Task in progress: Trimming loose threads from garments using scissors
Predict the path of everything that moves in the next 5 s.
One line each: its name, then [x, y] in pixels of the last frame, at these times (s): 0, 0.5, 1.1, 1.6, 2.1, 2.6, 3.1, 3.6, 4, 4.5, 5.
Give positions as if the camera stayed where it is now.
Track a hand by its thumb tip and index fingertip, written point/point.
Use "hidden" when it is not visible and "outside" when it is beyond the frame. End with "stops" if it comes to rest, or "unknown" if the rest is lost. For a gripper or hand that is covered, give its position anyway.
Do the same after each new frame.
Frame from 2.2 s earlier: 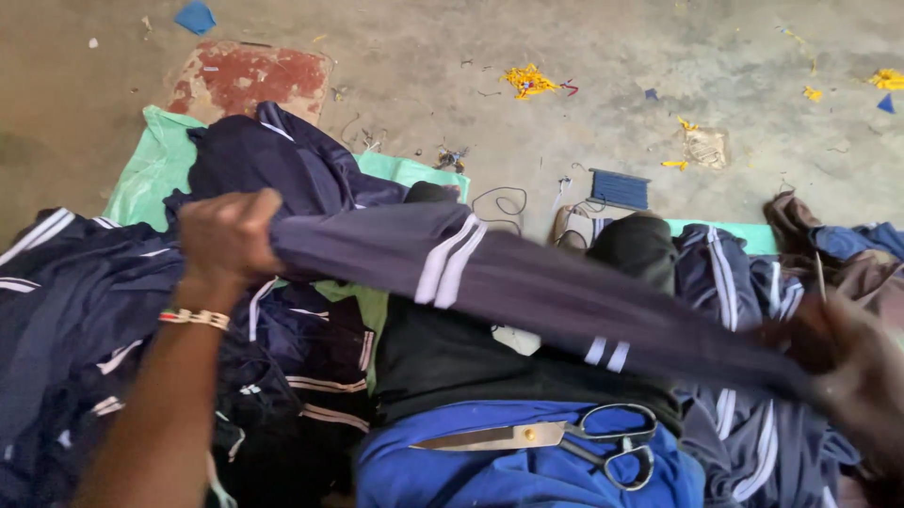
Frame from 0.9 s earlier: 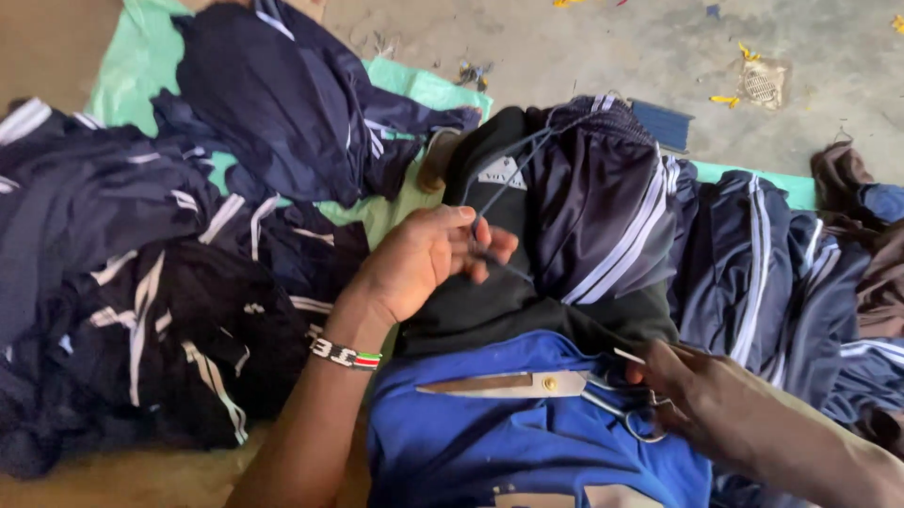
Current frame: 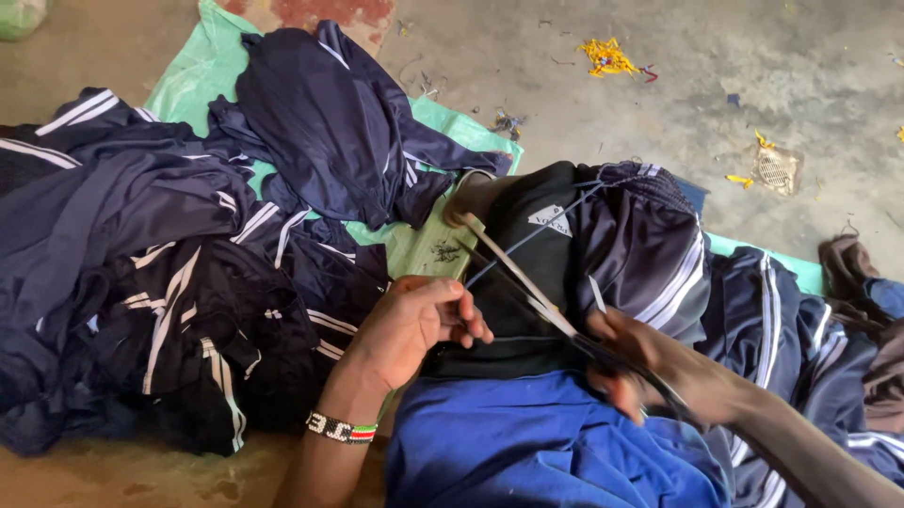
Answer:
large black-handled scissors: [568, 330] [552, 437] [544, 437] stops
navy track pants with white stripes: [643, 254] [643, 254] [637, 263] outside [791, 434] stops
dark blue drawstring cord: [480, 275] [486, 340] [469, 348] [450, 340] [555, 304] [639, 284] [619, 284] [605, 281] stops
long metal threading needle: [597, 294] [602, 382] hidden hidden outside [778, 501] [630, 317] [626, 357] [619, 375] [627, 327] [635, 323]
left hand: [455, 289]/[459, 317] [422, 289]/[430, 301] [439, 276]/[447, 289] [409, 261]/[415, 274] [505, 241]/[516, 247] [645, 339]/[658, 349] [628, 345]/[626, 335] [625, 330]/[628, 328] [638, 344]/[631, 344] [635, 342]/[632, 341] [640, 334]/[640, 334]
right hand: [613, 316]/[608, 362] [630, 490]/[628, 426] [713, 199]/[742, 199] outside outside [687, 334]/[650, 304] [663, 331]/[652, 316] [655, 334]/[656, 314] [644, 329]/[636, 326] [643, 327]/[632, 328] [651, 327]/[634, 313]

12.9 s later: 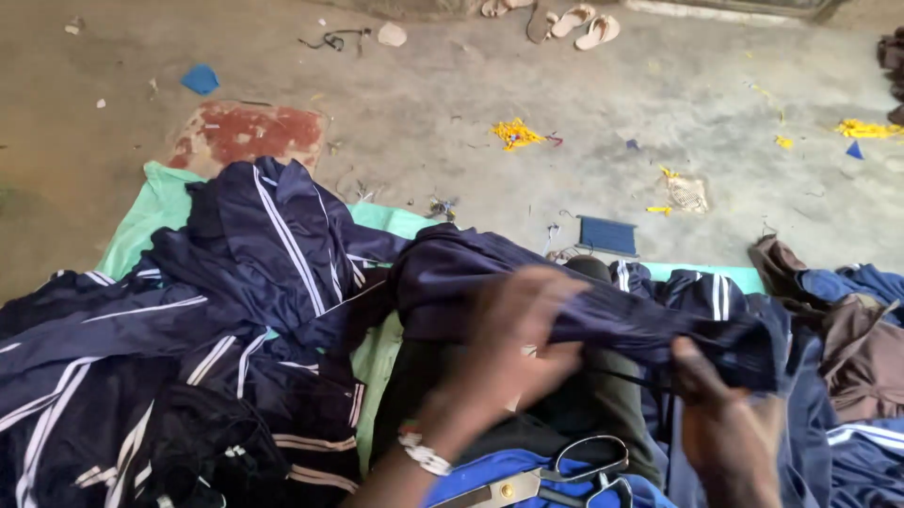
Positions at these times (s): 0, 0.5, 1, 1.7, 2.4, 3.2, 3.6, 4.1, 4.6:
navy track pants with white stripes: [565, 303] [584, 261] [555, 296] [539, 295] [527, 308] [534, 334] [532, 307] [534, 328] [504, 305]
dark blue drawstring cord: [621, 378] [710, 399] [780, 416] hidden hidden hidden [582, 464] hidden hidden
long metal threading needle: hidden hidden hidden [538, 331] [562, 290] [514, 339] [602, 253] [731, 313] [713, 318]
left hand: [572, 340]/[585, 286] [469, 144]/[478, 166] [556, 339]/[546, 338] [546, 356]/[531, 355] [590, 340]/[583, 341] [575, 327]/[583, 328] [545, 341]/[546, 345] [294, 225]/[278, 234] [547, 350]/[560, 333]

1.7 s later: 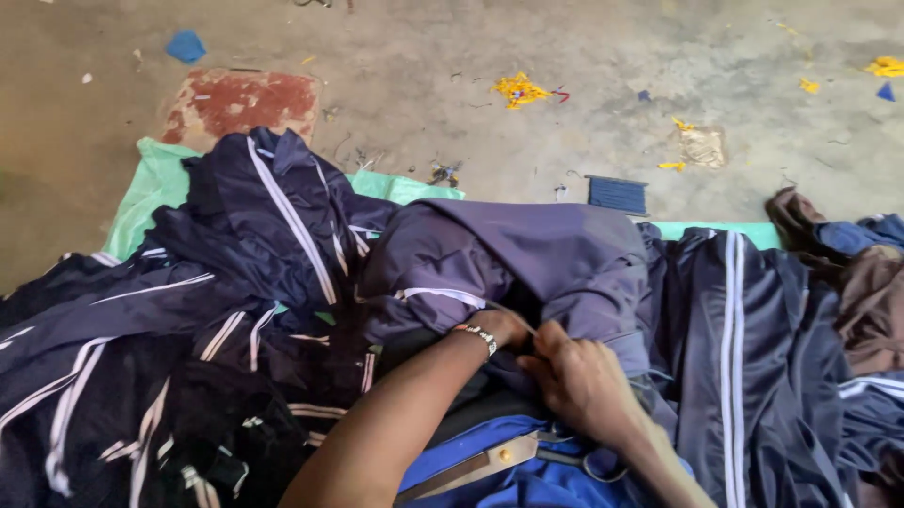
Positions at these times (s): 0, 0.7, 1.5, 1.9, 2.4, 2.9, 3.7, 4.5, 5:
navy track pants with white stripes: [516, 275] [505, 289] [511, 315] [505, 288] [509, 309] [473, 289] [512, 306] [520, 205] [538, 298]
dark blue drawstring cord: hidden hidden hidden [556, 448] hidden hidden hidden [492, 363] [492, 363]
long metal threading needle: [511, 313] [537, 269] [485, 323] [577, 230] [708, 287] [690, 292] [664, 300] [662, 328] [741, 315]
left hand: [528, 336]/[514, 335] [571, 318]/[565, 319] [556, 305]/[565, 306] [521, 323]/[523, 326] [235, 214]/[218, 225] [520, 333]/[533, 315] [357, 348]/[345, 310] [291, 96]/[293, 65] [467, 310]/[418, 260]
right hand: [528, 365]/[549, 354] [536, 336]/[569, 309] [514, 384]/[522, 382] [582, 284]/[597, 281] [672, 324]/[693, 335] [852, 393]/[851, 412] [648, 363]/[670, 343] [608, 404]/[645, 358] [702, 354]/[740, 379]

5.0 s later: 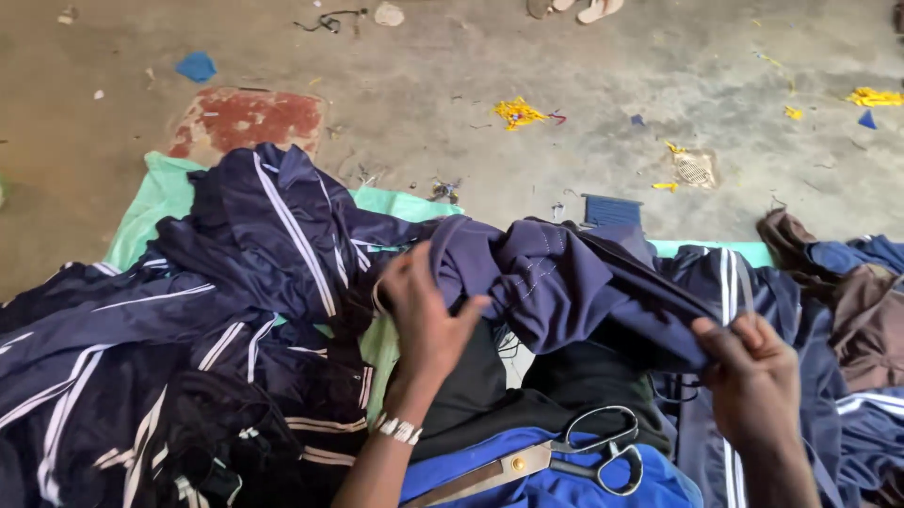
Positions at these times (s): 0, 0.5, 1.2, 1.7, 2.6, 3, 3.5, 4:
navy track pants with white stripes: [551, 282] [551, 319] [557, 330] [553, 293] [537, 299] [545, 279] [526, 272] [541, 275]
dark blue drawstring cord: [508, 350] [589, 361] [722, 380] [670, 396] [595, 420] [593, 426] [606, 431] [609, 427]
long metal threading needle: [746, 289] [787, 271] [861, 236] outside [707, 319] [620, 263] [667, 266] [692, 274]
left hand: [482, 300]/[434, 253] [443, 221]/[445, 191] [559, 269]/[561, 263] [624, 333]/[638, 323] [498, 264]/[493, 259] [551, 287]/[543, 276] [631, 370]/[635, 312] [625, 356]/[624, 346]
right hand: [711, 330]/[749, 351] [838, 308]/[820, 298] [806, 295]/[853, 319] outside [693, 405]/[694, 422] [569, 352]/[605, 330] [635, 340]/[674, 348] [641, 359]/[691, 362]

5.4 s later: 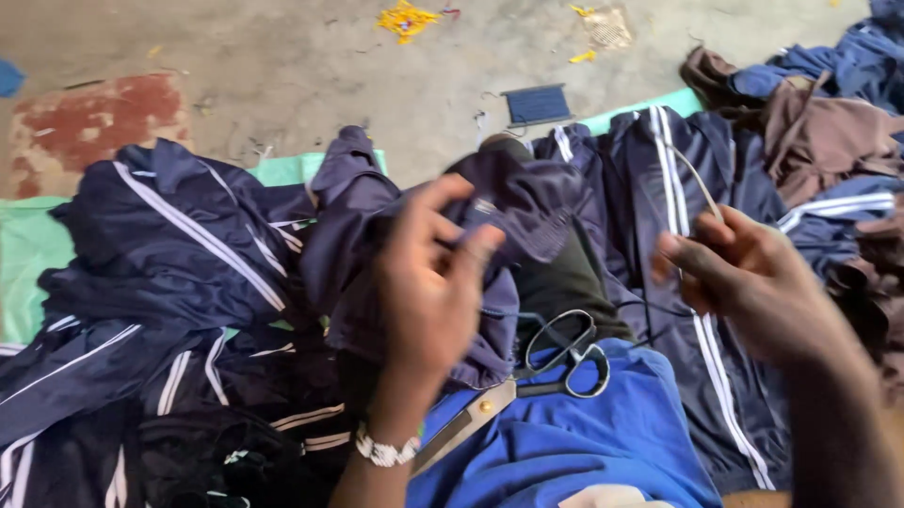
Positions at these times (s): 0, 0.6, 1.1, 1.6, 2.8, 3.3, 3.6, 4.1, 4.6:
large black-handled scissors: [497, 398] [497, 405] [521, 389] [582, 322] [578, 326] [559, 325] [548, 321] [543, 334] [527, 328]
long metal threading needle: [696, 181] [524, 341] [552, 328] [596, 284] [592, 290] [569, 284] [563, 278] [557, 291] [547, 284]
left hand: [498, 237]/[478, 203] [465, 244]/[463, 222] [466, 240]/[459, 222] [447, 227]/[453, 226] [456, 230]/[462, 225] [436, 231]/[437, 229] [435, 235]/[437, 236] [418, 237]/[425, 236] [415, 242]/[422, 240]
right hand: [676, 251]/[713, 259] [585, 384]/[578, 353] [620, 378]/[595, 354] [642, 392]/[650, 343] [686, 350]/[616, 333] [662, 350]/[620, 338] [655, 333]/[626, 323] [626, 381]/[622, 339] [645, 361]/[609, 332]

